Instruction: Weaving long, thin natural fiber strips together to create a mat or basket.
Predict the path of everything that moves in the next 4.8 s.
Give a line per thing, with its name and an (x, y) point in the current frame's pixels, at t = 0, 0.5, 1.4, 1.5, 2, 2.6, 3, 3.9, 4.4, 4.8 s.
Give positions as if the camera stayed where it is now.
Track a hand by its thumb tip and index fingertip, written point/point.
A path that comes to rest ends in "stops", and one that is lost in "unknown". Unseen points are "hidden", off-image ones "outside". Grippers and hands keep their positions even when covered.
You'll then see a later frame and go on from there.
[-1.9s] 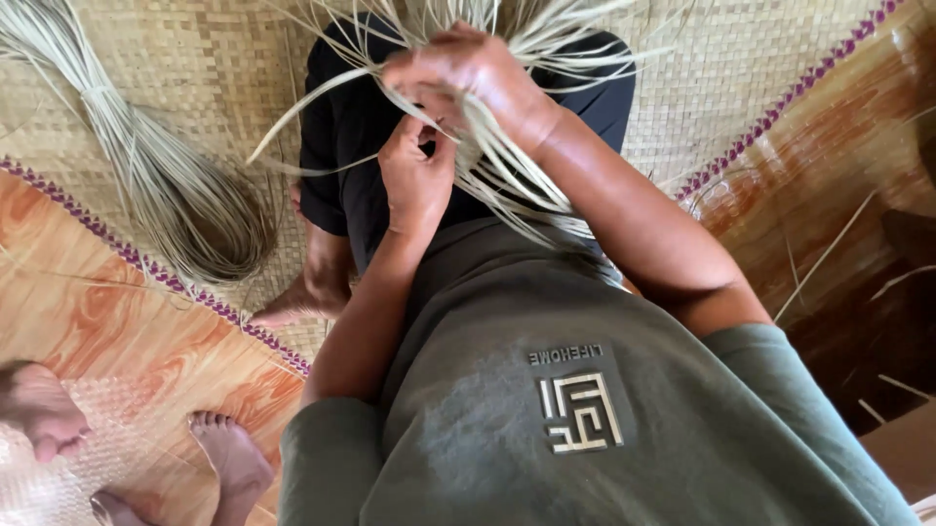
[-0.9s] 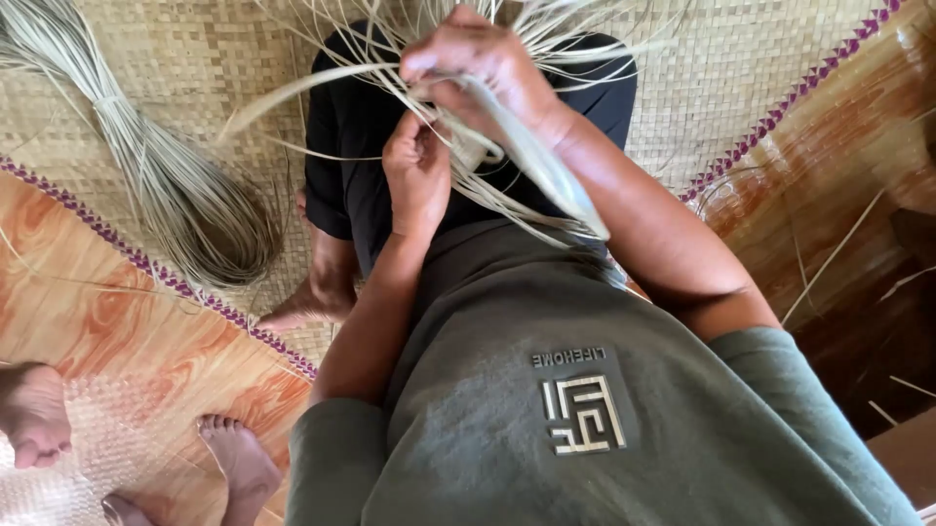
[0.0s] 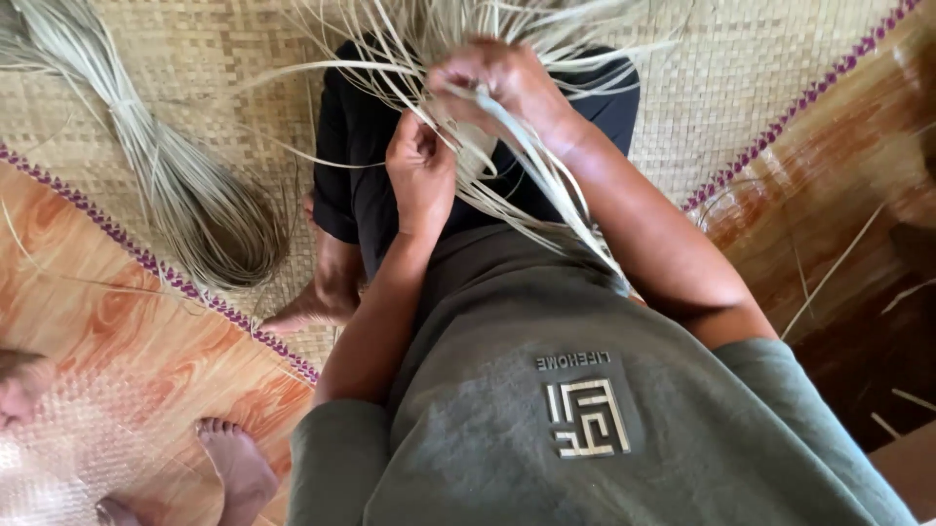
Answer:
partly woven fiber piece with loose strips: (471, 134) (491, 127) (500, 151) (504, 148) (496, 141) (496, 146) (483, 81) (498, 109) (504, 106) (506, 113)
left hand: (453, 134)/(448, 115) (473, 136)/(480, 128) (473, 152)/(475, 150) (471, 154)/(473, 156) (477, 163)/(476, 141) (478, 137)/(480, 125) (451, 63)/(442, 62) (310, 114)/(313, 99) (499, 103)/(496, 110) (496, 131)/(489, 103)
right hand: (445, 108)/(435, 92) (490, 138)/(504, 144) (516, 194)/(497, 166) (521, 188)/(499, 157) (513, 152)/(511, 143) (482, 199)/(485, 136) (488, 198)/(487, 190) (752, 159)/(775, 143) (481, 167)/(490, 159) (534, 140)/(526, 139)

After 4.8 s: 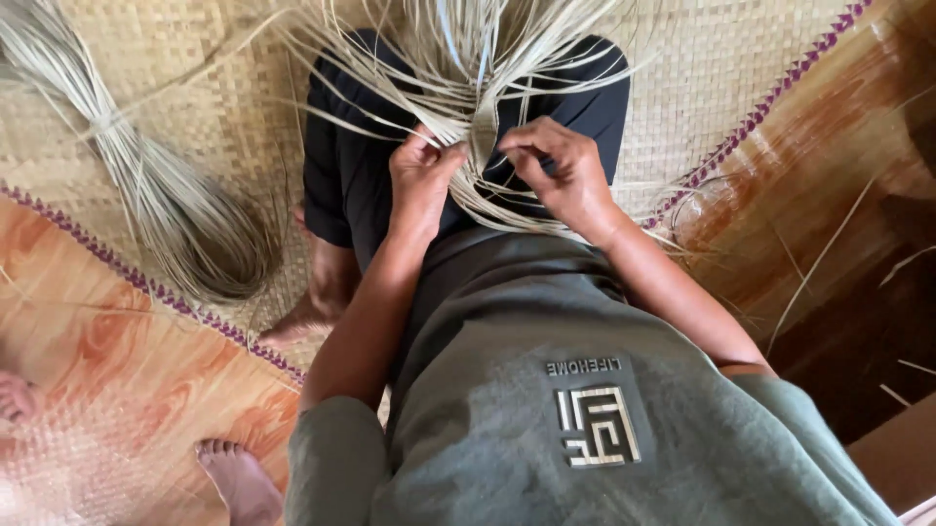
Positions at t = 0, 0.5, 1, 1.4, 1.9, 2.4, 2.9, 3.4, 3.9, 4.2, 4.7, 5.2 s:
partly woven fiber piece with loose strips: (480, 131) (481, 131) (479, 126) (479, 127) (475, 118) (475, 117) (470, 110) (474, 117) (476, 120) (479, 119) (472, 125) (505, 120)
left hand: (471, 150)/(463, 123) (471, 145)/(461, 120) (468, 147)/(459, 121) (465, 144)/(453, 115) (468, 139)/(459, 111) (456, 111)/(453, 101) (460, 112)/(454, 102) (461, 111)/(455, 97) (463, 119)/(460, 110) (465, 124)/(457, 109) (462, 135)/(454, 119) (476, 153)/(473, 137)
right hand: (508, 158)/(500, 158) (495, 107)/(479, 103) (474, 103)/(467, 102) outside (484, 140)/(486, 128) (620, 119)/(606, 139) (482, 120)/(482, 109) (487, 200)/(473, 197) (882, 146)/(882, 152) (517, 119)/(509, 113) (469, 128)/(467, 109) (411, 218)/(395, 215)

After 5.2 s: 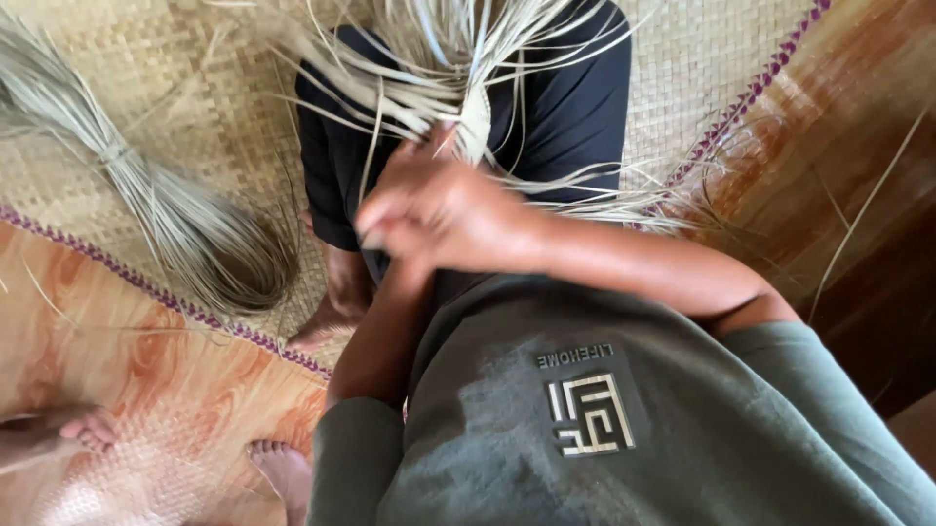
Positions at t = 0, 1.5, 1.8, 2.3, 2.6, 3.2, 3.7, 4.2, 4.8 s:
partly woven fiber piece with loose strips: (472, 120) (469, 129) (459, 135) (445, 139) (444, 137) (452, 141) (441, 139) (441, 158) (441, 160)
left hand: (455, 153)/(451, 137) (428, 178)/(426, 149) (426, 160)/(409, 149) (422, 158)/(420, 152) (415, 155)/(420, 151) (421, 152)/(425, 147) (416, 154)/(422, 153) (419, 173)/(426, 169) (412, 165)/(408, 153)
right hand: (381, 233)/(362, 234) (516, 120)/(510, 109) (500, 155)/(500, 141) (441, 146)/(429, 135) (476, 147)/(466, 115) (493, 142)/(472, 125) (449, 175)/(435, 135) (435, 178)/(410, 168) (404, 148)/(391, 143)

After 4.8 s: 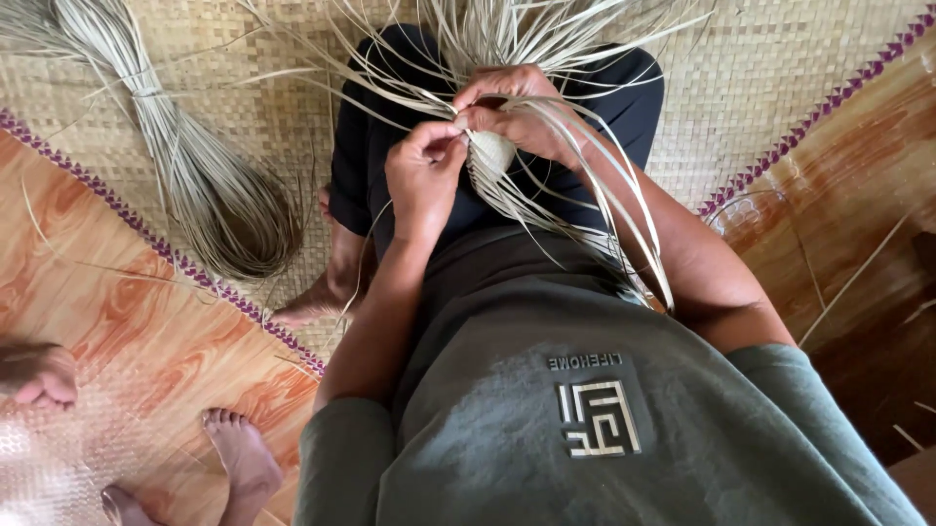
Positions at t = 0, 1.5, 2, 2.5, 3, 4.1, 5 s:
partly woven fiber piece with loose strips: (491, 143) (555, 150) (544, 149) (550, 157) (563, 149) (544, 157) (536, 167)
left hand: (461, 143)/(459, 131) (538, 156)/(542, 150) (509, 151)/(511, 150) (526, 169)/(520, 148) (536, 167)/(528, 157) (524, 159)/(516, 151) (521, 150)/(518, 156)
right hand: (460, 124)/(449, 115) (549, 144)/(541, 132) (530, 197)/(530, 181) (523, 107)/(517, 80) (548, 167)/(551, 156) (533, 162)/(538, 150) (554, 159)/(541, 150)

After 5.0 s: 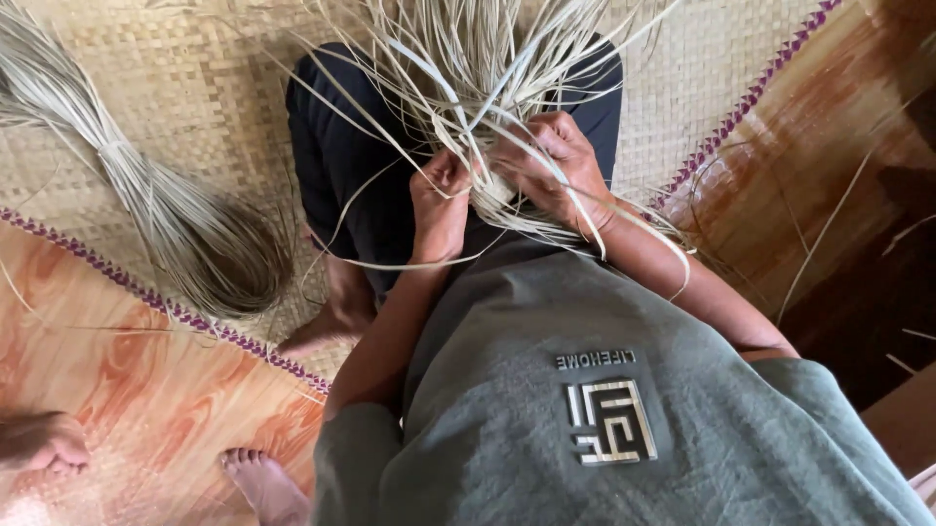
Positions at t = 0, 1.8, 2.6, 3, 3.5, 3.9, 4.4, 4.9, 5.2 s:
partly woven fiber piece with loose strips: (491, 172) (496, 158) (493, 157) (519, 148) (511, 148) (509, 140) (483, 149) (482, 130) (491, 135)
left hand: (477, 155)/(475, 162) (476, 158)/(476, 163) (468, 149)/(466, 139) (464, 122)/(463, 120) (165, 19)/(173, 29) (439, 150)/(461, 181) (452, 7)/(447, 25) (466, 154)/(463, 145) (466, 172)/(470, 155)
right hand: (503, 166)/(489, 157) (479, 128)/(462, 110) (512, 152)/(503, 115) (510, 257)/(511, 237) (743, 248)/(763, 248) (525, 205)/(532, 182) (484, 209)/(481, 199) (476, 212)/(505, 191) (518, 37)/(486, 62)

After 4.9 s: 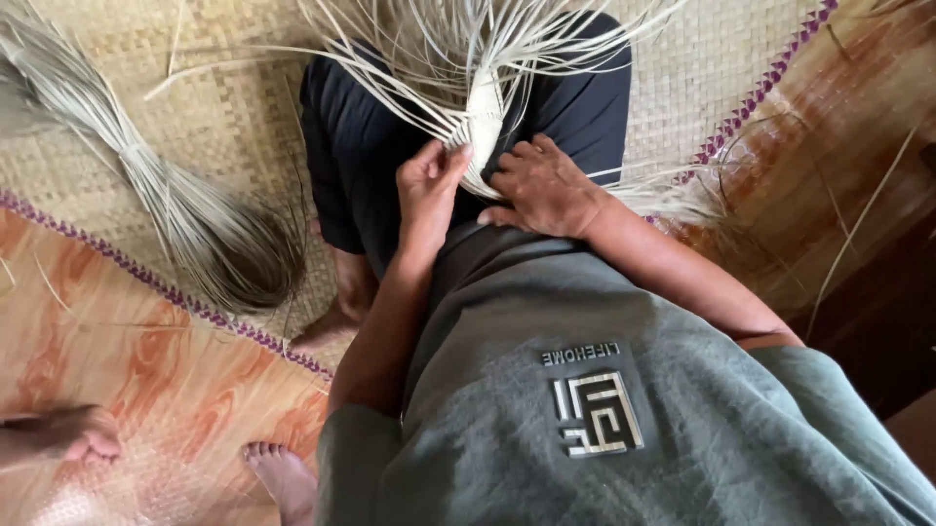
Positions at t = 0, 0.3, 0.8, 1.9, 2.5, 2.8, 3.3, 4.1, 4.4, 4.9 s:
partly woven fiber piece with loose strips: (481, 126) (489, 131) (491, 131) (464, 135) (481, 151) (480, 152) (494, 141) stops
left hand: (466, 151)/(463, 142) (467, 169)/(470, 152) (455, 180)/(462, 158) (452, 159)/(447, 143) (487, 163)/(491, 149) (476, 153)/(479, 145) (477, 171)/(473, 151) (484, 167)/(479, 153) (479, 166)/(481, 153) (477, 161)/(467, 148)
right hand: (478, 210)/(507, 186) (509, 30)/(481, 57) outside (484, 139)/(469, 130) (483, 158)/(476, 144) (488, 156)/(486, 146) (409, 254)/(374, 243) (475, 159)/(475, 177) (487, 139)/(478, 133) (478, 139)/(473, 138)

